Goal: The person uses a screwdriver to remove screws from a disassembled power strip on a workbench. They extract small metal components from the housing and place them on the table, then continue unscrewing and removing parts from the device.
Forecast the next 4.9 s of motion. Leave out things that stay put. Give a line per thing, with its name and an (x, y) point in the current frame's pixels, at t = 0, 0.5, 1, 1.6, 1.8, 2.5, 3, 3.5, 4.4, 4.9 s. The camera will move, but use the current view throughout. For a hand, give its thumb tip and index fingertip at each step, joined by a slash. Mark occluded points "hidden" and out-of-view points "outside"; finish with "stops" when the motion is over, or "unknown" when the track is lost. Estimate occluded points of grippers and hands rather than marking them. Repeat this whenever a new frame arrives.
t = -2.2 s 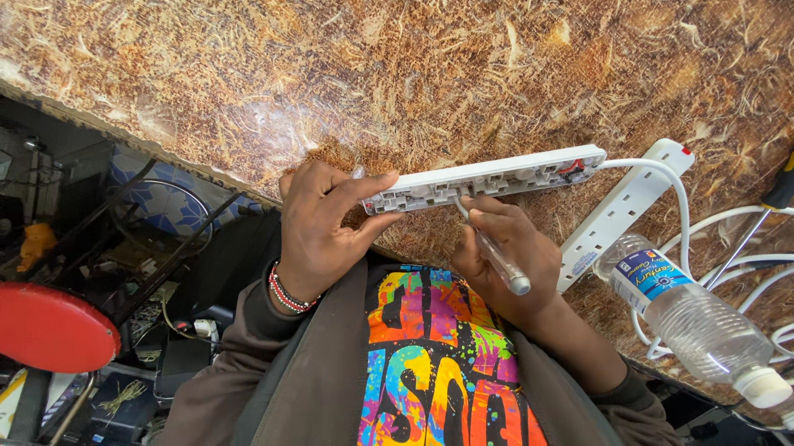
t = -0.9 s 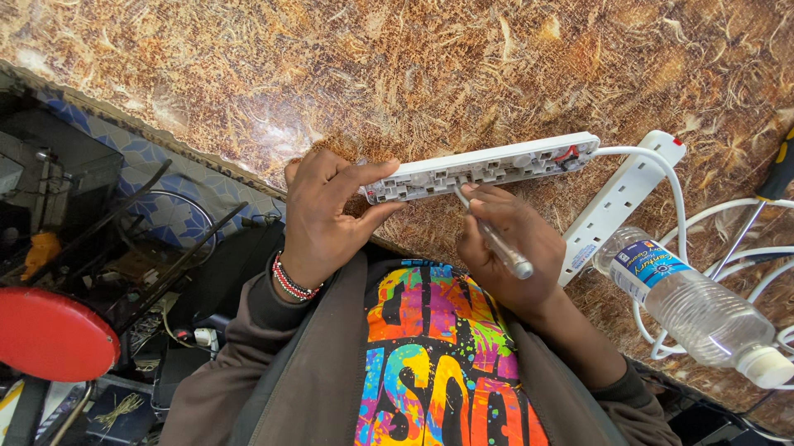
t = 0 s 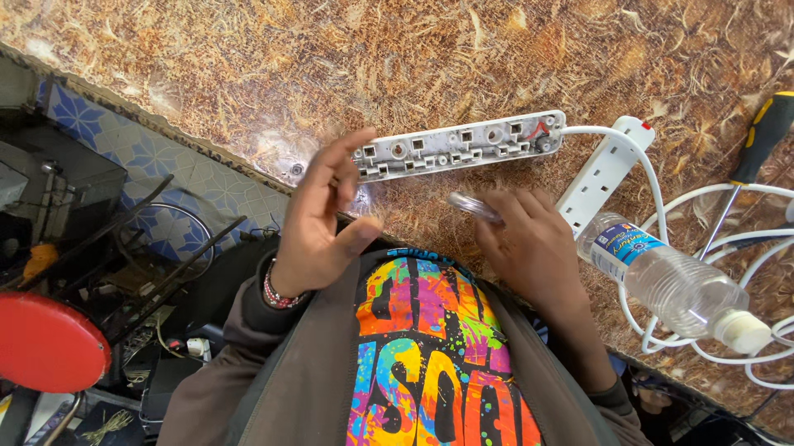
clear-handled tester screwdriver: (484, 212) (476, 213) (466, 214) stops
small brass contact clip: hidden (462, 216) (439, 220) (415, 223) (414, 222) hidden hidden hidden hidden (420, 189)
left hand: (376, 231)/(357, 135) (415, 219)/(449, 181) (413, 237)/(439, 181) (408, 233)/(418, 214) (407, 228)/(414, 208) (387, 185)/(339, 115) (389, 180)/(360, 130) (389, 177)/(357, 128) (388, 179)/(359, 132) (379, 183)/(348, 133)
right hand: (476, 220)/(479, 196) (468, 220)/(461, 207) (424, 243)/(425, 224) (422, 232)/(418, 216) (420, 227)/(417, 213) (431, 168)/(425, 159) (429, 165)/(426, 162) (431, 178)/(422, 170) (404, 166)/(406, 161) (428, 190)/(423, 180)

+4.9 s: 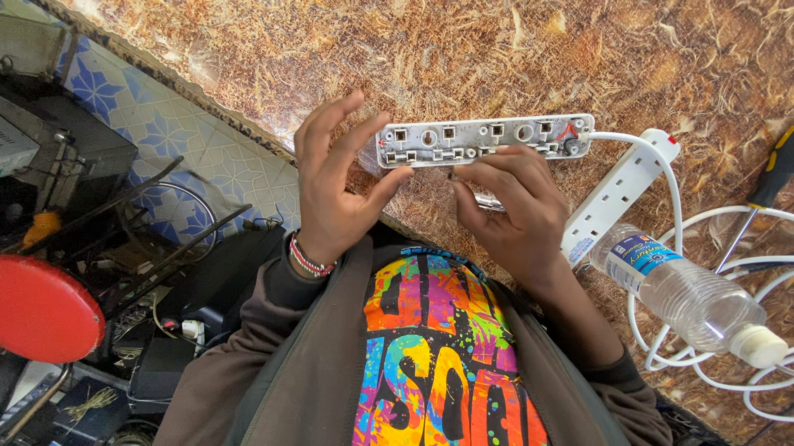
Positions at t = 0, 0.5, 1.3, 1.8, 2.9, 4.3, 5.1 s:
clear-handled tester screwdriver: (496, 203) (496, 203) (489, 199) (471, 202) (472, 213) (464, 211) (544, 234)
small brass contact clip: (450, 176) (455, 225) hidden hidden hidden hidden hidden
left hand: (409, 168)/(385, 114) (446, 225)/(453, 215) (331, 157)/(353, 181) (410, 152)/(405, 158) (420, 150)/(407, 154) (421, 150)/(408, 155) (397, 166)/(404, 161)
right hand: (458, 178)/(456, 166) (472, 228)/(474, 208) (480, 203)/(491, 189) (454, 197)/(460, 185) (454, 216)/(457, 201) (443, 209)/(440, 190) (526, 228)/(533, 218)

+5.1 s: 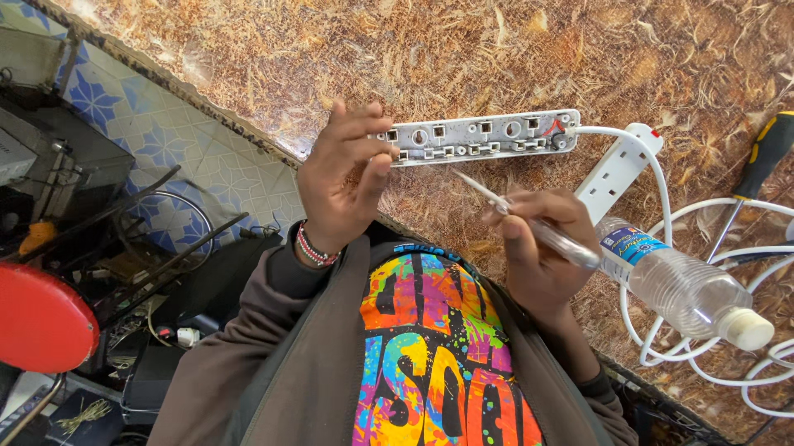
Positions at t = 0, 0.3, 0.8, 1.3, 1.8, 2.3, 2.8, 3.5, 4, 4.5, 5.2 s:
clear-handled tester screwdriver: (527, 221) (554, 265) (528, 275) (516, 285) (509, 285) (506, 293) (511, 295) (556, 302) (551, 293) (498, 267) (445, 210)
small brass contact clip: hidden (445, 214) (462, 219) (461, 226) (464, 225) (466, 233) (466, 230) (466, 270) (475, 259) (454, 228) (416, 183)
left hand: (385, 157)/(392, 153) (443, 230)/(444, 202) (459, 230)/(471, 198) (452, 235)/(460, 202) (457, 231)/(465, 204) (458, 238)/(466, 210) (456, 232)/(471, 209) (461, 267)/(480, 259) (468, 254)/(487, 243) (444, 231)/(454, 220) (400, 193)/(411, 168)
right hand: (511, 217)/(517, 208) (553, 263)/(529, 242) (506, 275)/(511, 256) (493, 283)/(495, 270) (484, 275)/(483, 267) (481, 289)/(481, 281) (485, 285)/(486, 275) (549, 310)/(526, 287) (530, 293)/(516, 277) (469, 249)/(467, 226) (431, 194)/(425, 176)

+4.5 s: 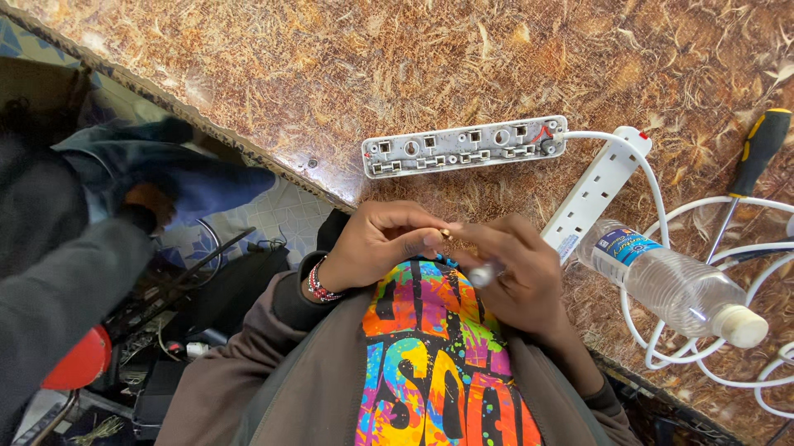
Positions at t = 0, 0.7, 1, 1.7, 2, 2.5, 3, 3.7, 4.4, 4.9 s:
clear-handled tester screwdriver: (489, 269) (436, 216) (427, 186) (427, 204) (423, 204) (432, 187) (399, 192) (397, 197) (395, 197) (451, 189)
small brass contact clip: (445, 233) (409, 190) (416, 164) (419, 164) (420, 163) (417, 164) hidden hidden hidden (426, 165)
left hand: (436, 236)/(446, 225) (391, 200)/(402, 176) (382, 184)/(349, 123) (387, 181)/(365, 125) (386, 180)/(364, 125) (388, 181)/(368, 127) stops
right hand: (460, 252)/(456, 230) (422, 200)/(415, 183) (425, 175)/(419, 160) (427, 190)/(415, 167) (426, 192)/(411, 165) (427, 179)/(415, 158) (399, 173)/(388, 169) (401, 184)/(395, 166) (399, 181)/(396, 168) (434, 186)/(417, 164)

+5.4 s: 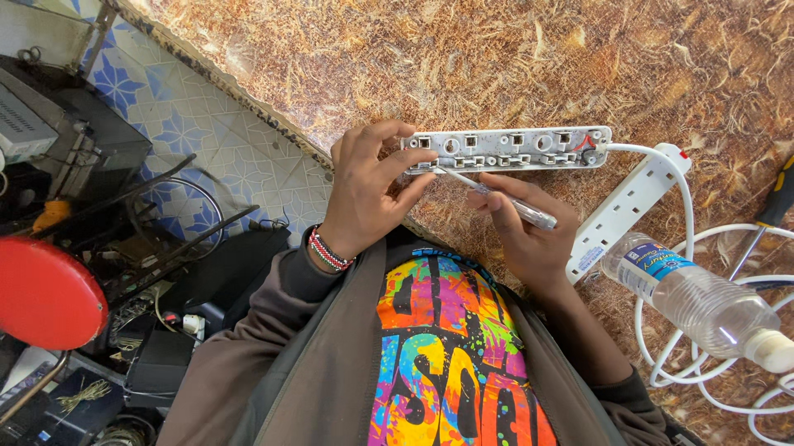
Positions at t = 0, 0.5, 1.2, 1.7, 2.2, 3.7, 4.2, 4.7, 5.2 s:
clear-handled tester screwdriver: (496, 197) (491, 205) (491, 205) (493, 205) (495, 208) (488, 220) (514, 184) stops
left hand: (432, 174)/(435, 156) (433, 172)/(436, 154) (434, 170)/(437, 153) (434, 171)/(437, 154) (435, 172)/(437, 156) (433, 167)/(441, 152) (444, 170)/(477, 155) (443, 160)/(468, 137) (456, 152)/(472, 136)
right hand: (491, 197)/(482, 180) (487, 207)/(478, 189) (488, 207)/(479, 191) (489, 208)/(480, 190) (487, 209)/(481, 191) (473, 224)/(461, 210) (497, 196)/(493, 169) (491, 193)/(486, 166) (495, 194)/(485, 170)

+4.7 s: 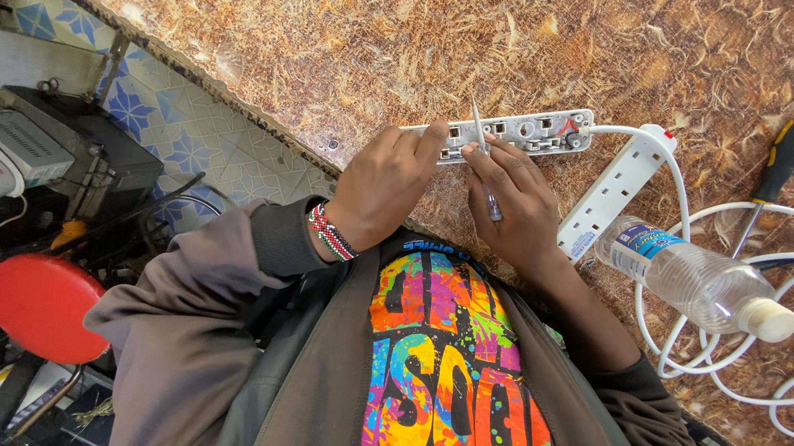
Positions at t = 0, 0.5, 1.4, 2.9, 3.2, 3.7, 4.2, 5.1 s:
opened white power strip housing: (489, 138) (493, 139) (497, 138) (497, 140) (497, 138) (498, 138) (495, 139) (510, 138)
clear-handled tester screwdriver: (485, 162) (488, 166) (488, 163) (488, 162) (488, 162) (487, 163) (484, 162) (546, 208)
left hand: (422, 148)/(444, 122) (434, 138)/(447, 122) (419, 157)/(440, 136) (420, 149)/(442, 128) (422, 149)/(437, 133) (429, 139)/(431, 140) (414, 148)/(431, 134) (488, 228)/(499, 197)
right hand: (470, 176)/(462, 149) (473, 176)/(461, 152) (476, 175)/(462, 150) (479, 172)/(466, 149) (478, 172)/(463, 149) (477, 172)/(463, 147) (474, 172)/(460, 147) (502, 236)/(505, 227)

